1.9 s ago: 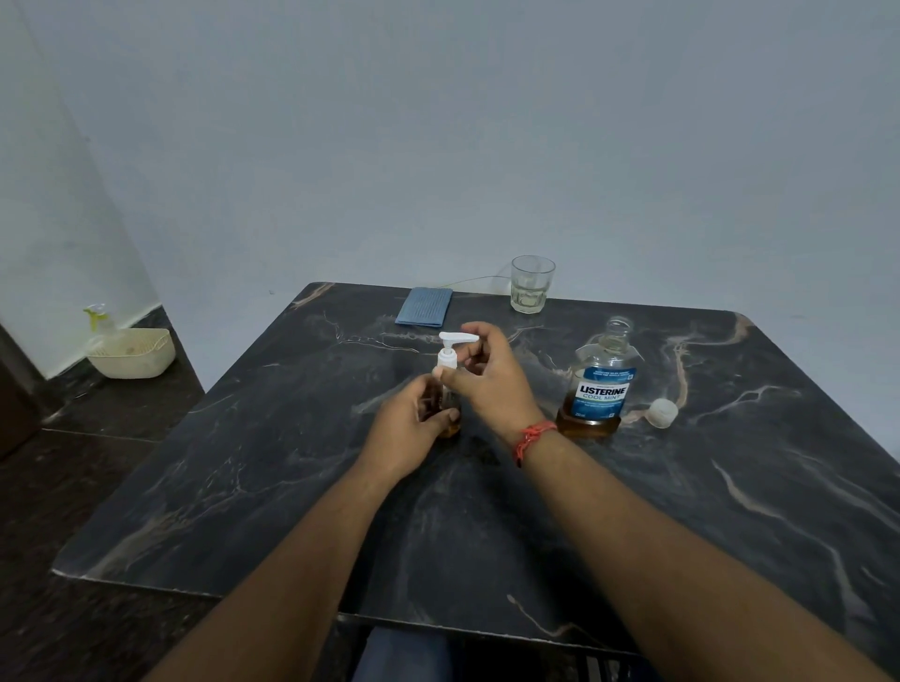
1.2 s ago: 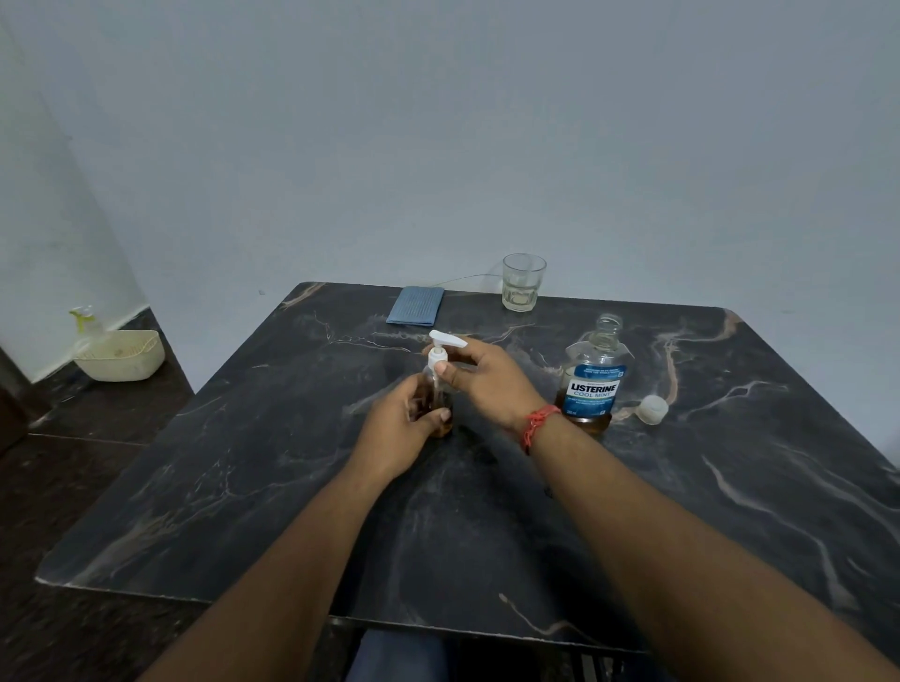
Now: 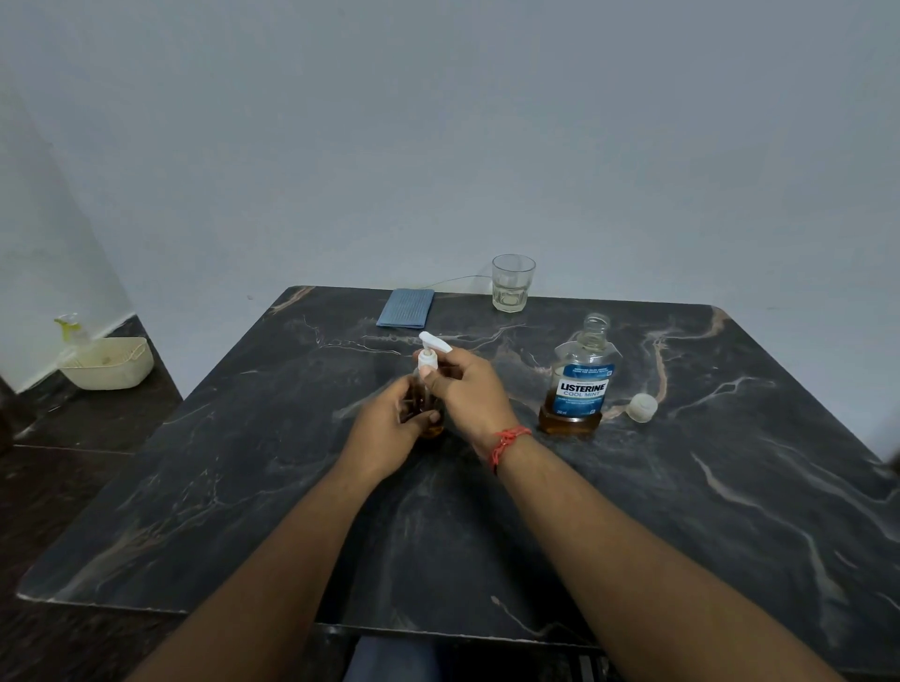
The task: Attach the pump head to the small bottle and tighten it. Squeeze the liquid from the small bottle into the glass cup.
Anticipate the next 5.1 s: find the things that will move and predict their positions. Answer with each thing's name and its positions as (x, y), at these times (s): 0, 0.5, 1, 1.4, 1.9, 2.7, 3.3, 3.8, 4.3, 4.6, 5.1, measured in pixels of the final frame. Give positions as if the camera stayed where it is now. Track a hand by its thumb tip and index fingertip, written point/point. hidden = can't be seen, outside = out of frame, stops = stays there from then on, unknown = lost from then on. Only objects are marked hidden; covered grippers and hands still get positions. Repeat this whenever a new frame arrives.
small clear bottle: (426, 404) (426, 403) (389, 394) (385, 394) (385, 394) (385, 394) (385, 394) (385, 394) (389, 402) (401, 408) (408, 389)
white pump head: (429, 350) (429, 350) (388, 337) (382, 338) (382, 338) (382, 338) (382, 338) (382, 338) (389, 342) (412, 347) (447, 349)
clear drinking glass: (512, 283) (512, 283) (512, 283) (512, 283) (512, 283) (490, 289) (469, 373) (479, 391) stops
left hand: (434, 417)/(434, 384) (430, 416)/(436, 383) (395, 402)/(391, 367) (379, 399)/(352, 358) (347, 388)/(325, 342) (353, 371)/(332, 329) (357, 386)/(329, 349) (389, 386)/(342, 311) (410, 383)/(398, 317) (425, 391)/(419, 322) (438, 384)/(470, 333)
right hand: (423, 367)/(418, 354) (423, 363)/(425, 361) (448, 383)/(459, 352) (448, 381)/(470, 353) (470, 313)/(517, 304) (470, 300)/(503, 292) (443, 394)/(480, 362) (456, 420)/(493, 384) (457, 424)/(490, 383) (458, 424)/(490, 386) (457, 423)/(496, 377)

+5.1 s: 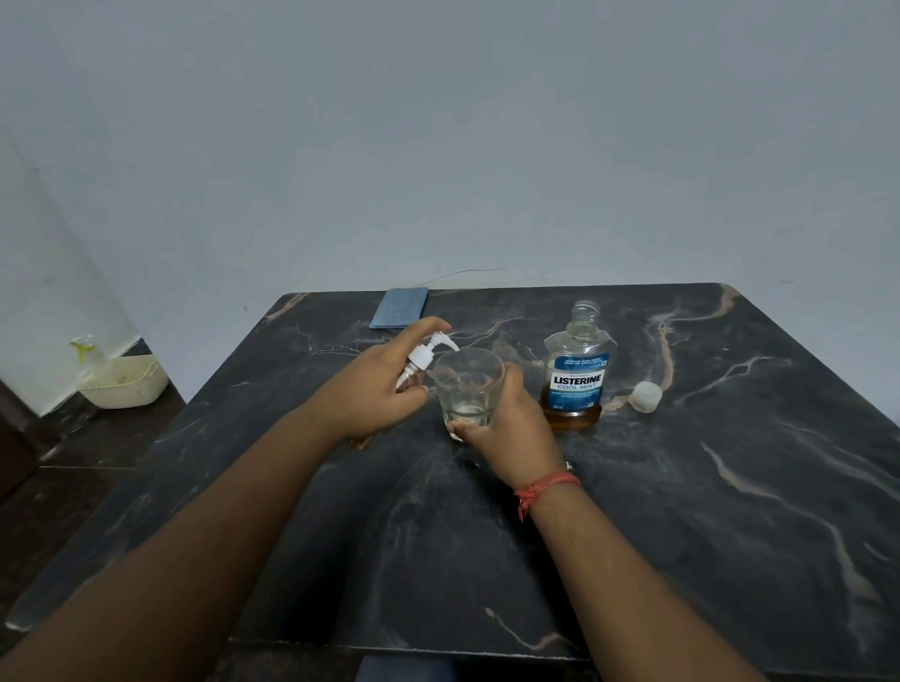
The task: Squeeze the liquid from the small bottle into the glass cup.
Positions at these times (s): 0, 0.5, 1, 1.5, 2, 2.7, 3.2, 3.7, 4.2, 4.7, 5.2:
small clear bottle: (395, 392) (400, 397) (407, 392) (406, 393) (406, 396) (411, 395) (415, 390) (410, 398) (393, 403) stops
white pump head: (429, 349) (433, 358) (439, 357) (434, 357) (434, 361) (440, 360) (444, 355) (433, 354) (375, 349) (389, 342) (388, 341)
left hand: (423, 386)/(452, 331) (432, 392)/(457, 345) (445, 390)/(462, 344) (440, 390)/(456, 347) (434, 393)/(456, 353) (442, 391)/(464, 345) (446, 389)/(467, 341) (441, 391)/(450, 328) (403, 374)/(396, 352) (405, 398)/(391, 349) (403, 408)/(393, 362)
right hand: (448, 425)/(486, 374) (448, 424)/(486, 376) (444, 422)/(488, 369) (446, 422)/(488, 372) (446, 423)/(488, 375) (449, 416)/(488, 369) (445, 411)/(500, 361) (448, 418)/(496, 364) stops

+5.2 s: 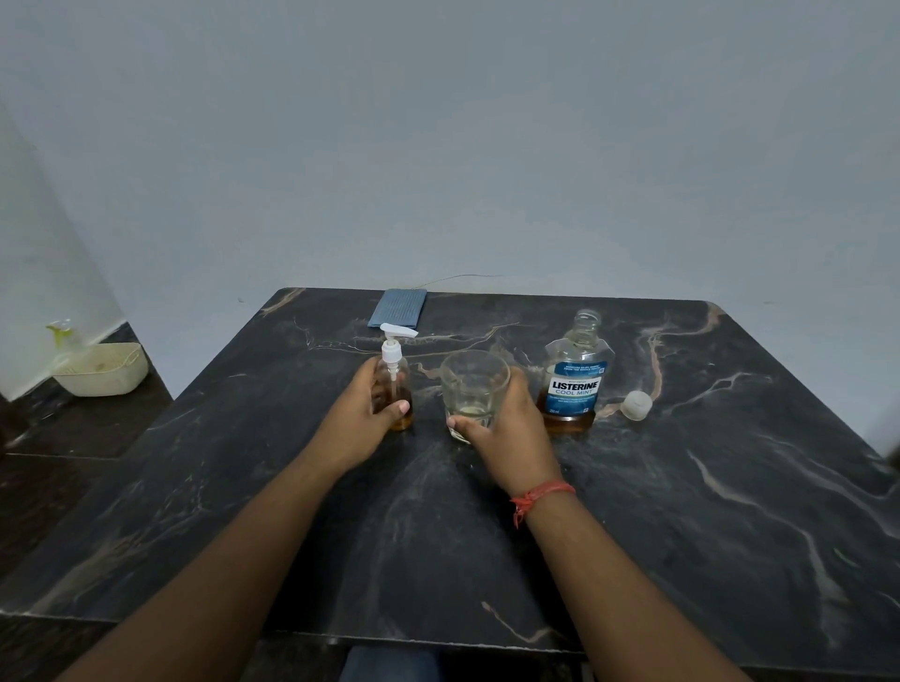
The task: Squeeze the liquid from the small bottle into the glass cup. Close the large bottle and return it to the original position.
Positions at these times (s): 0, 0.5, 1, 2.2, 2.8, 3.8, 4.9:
small clear bottle: (394, 397) (394, 395) (418, 340) (445, 280) stops
white pump head: (392, 339) (394, 339) (419, 292) (446, 244) stops
clear drinking glass: (474, 392) (472, 390) (483, 324) (491, 276) stops
large Listerine bottle: (575, 375) (575, 375) (575, 375) (575, 375) (575, 375) (565, 372) (555, 385)
white bottle cap: (636, 405) (636, 405) (636, 405) (636, 405) (636, 405) (639, 403) (573, 322)
left hand: (404, 406)/(395, 360) (404, 406)/(395, 364) (426, 351)/(420, 327) (446, 291)/(437, 271) (433, 299)/(414, 277) (569, 398)/(533, 337) (557, 404)/(548, 366)
right hand: (448, 421)/(495, 368) (451, 418)/(489, 389) (472, 346)/(496, 329) (487, 301)/(512, 281) (460, 324)/(488, 298) (646, 407)/(641, 388) (584, 326)/(569, 299)

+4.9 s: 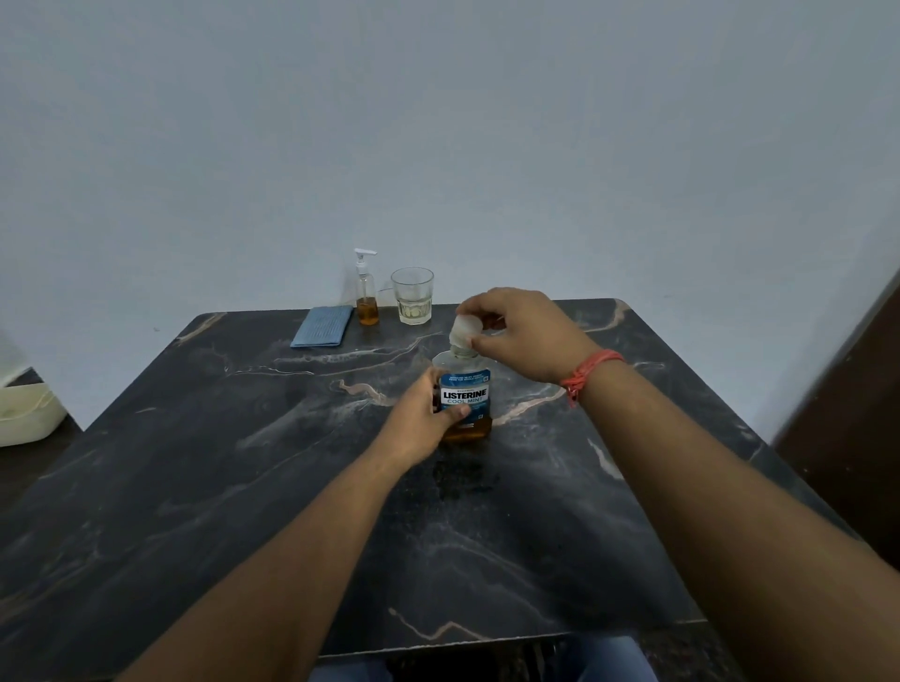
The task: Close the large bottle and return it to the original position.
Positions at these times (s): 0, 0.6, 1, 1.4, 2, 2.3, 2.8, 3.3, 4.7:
large Listerine bottle: (463, 389) (464, 388) (463, 388) (464, 389) (460, 389) (459, 392) (468, 380) (464, 376) (471, 277)
white bottle cap: (465, 330) (464, 332) (463, 331) (463, 334) (461, 337) (459, 339) (470, 332) (467, 326) (470, 241)
left hand: (465, 407)/(455, 373) (467, 406)/(456, 376) (466, 405)/(456, 371) (467, 406)/(457, 377) (467, 408)/(460, 377) (400, 430)/(377, 381) (352, 457)/(325, 414) (352, 458)/(326, 418) (363, 429)/(343, 396)
right hand: (472, 334)/(459, 309) (450, 335)/(466, 311) (452, 338)/(454, 319) (452, 348)/(449, 319) (446, 357)/(466, 319) (432, 419)/(497, 375) (434, 403)/(486, 373) (467, 405)/(465, 364) (450, 292)/(480, 282)

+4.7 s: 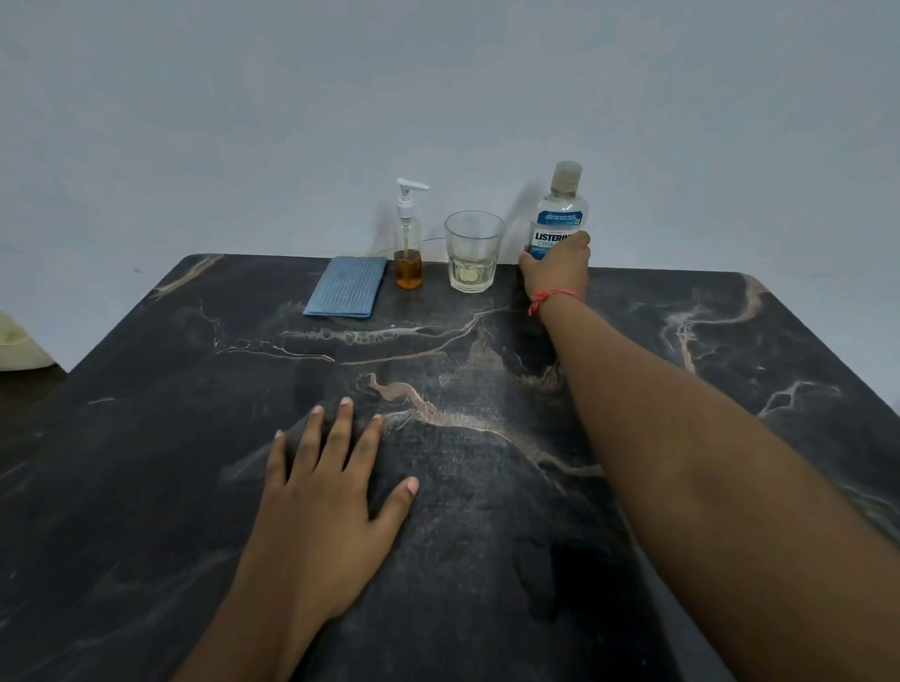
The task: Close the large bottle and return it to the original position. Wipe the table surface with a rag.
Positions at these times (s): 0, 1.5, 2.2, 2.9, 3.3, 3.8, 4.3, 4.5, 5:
folded blue rag: (347, 285) (335, 286) (339, 380) (348, 519) (352, 488) (290, 668) (445, 536) (396, 651) (507, 555)
left hand: (407, 477)/(377, 407) (285, 470)/(253, 398) (283, 469)/(248, 396) (273, 467)/(245, 398) (256, 493)/(228, 420) (268, 514)/(242, 437) (305, 541)/(287, 465) (308, 542)/(289, 467) (329, 581)/(304, 491)
right hand: (526, 252)/(568, 240) (330, 321)/(346, 290) (312, 371)/(332, 363) (323, 564)/(309, 493) (330, 496)/(324, 433) outside/(262, 603) (425, 559)/(425, 470) outside/(366, 575) (488, 580)/(491, 495)

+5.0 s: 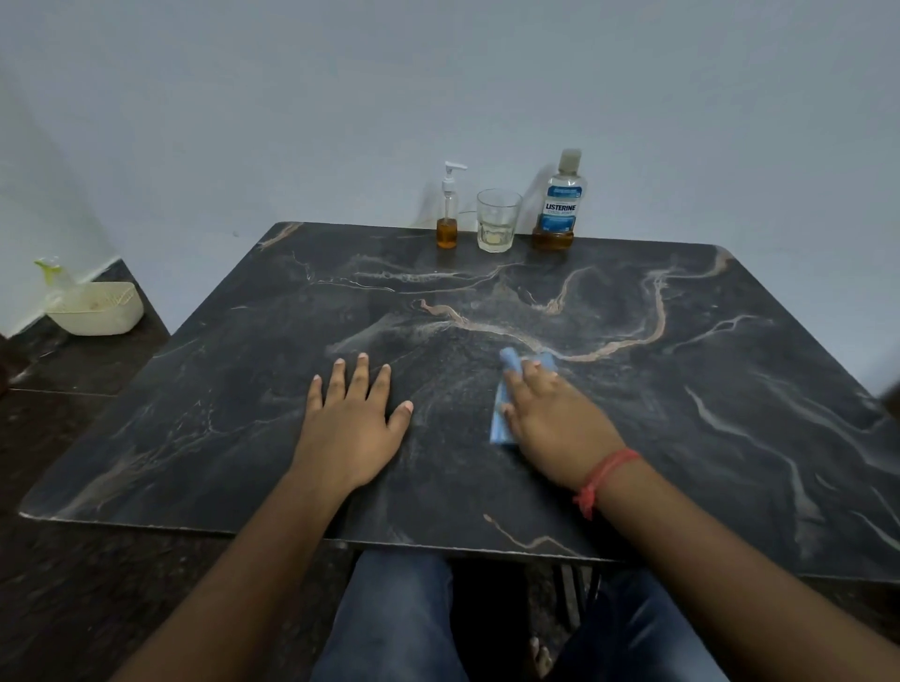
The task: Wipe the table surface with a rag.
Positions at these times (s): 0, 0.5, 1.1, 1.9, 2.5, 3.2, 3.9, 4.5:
folded blue rag: (517, 397) (564, 411) (542, 420) (549, 451) (586, 475) (712, 484) (773, 472) (741, 449)
left hand: (405, 399)/(384, 358) (407, 397)/(385, 359) (412, 397)/(390, 358) (450, 398)/(429, 357) (452, 399)/(430, 358) (565, 428)/(546, 379) (602, 429)/(583, 379) (603, 427)/(582, 377)
right hand: (505, 397)/(508, 356) (562, 411)/(554, 367) (537, 422)/(531, 377) (538, 471)/(536, 429) (582, 486)/(580, 442) (720, 485)/(713, 446) (771, 477)/(771, 437) (746, 456)/(739, 420)

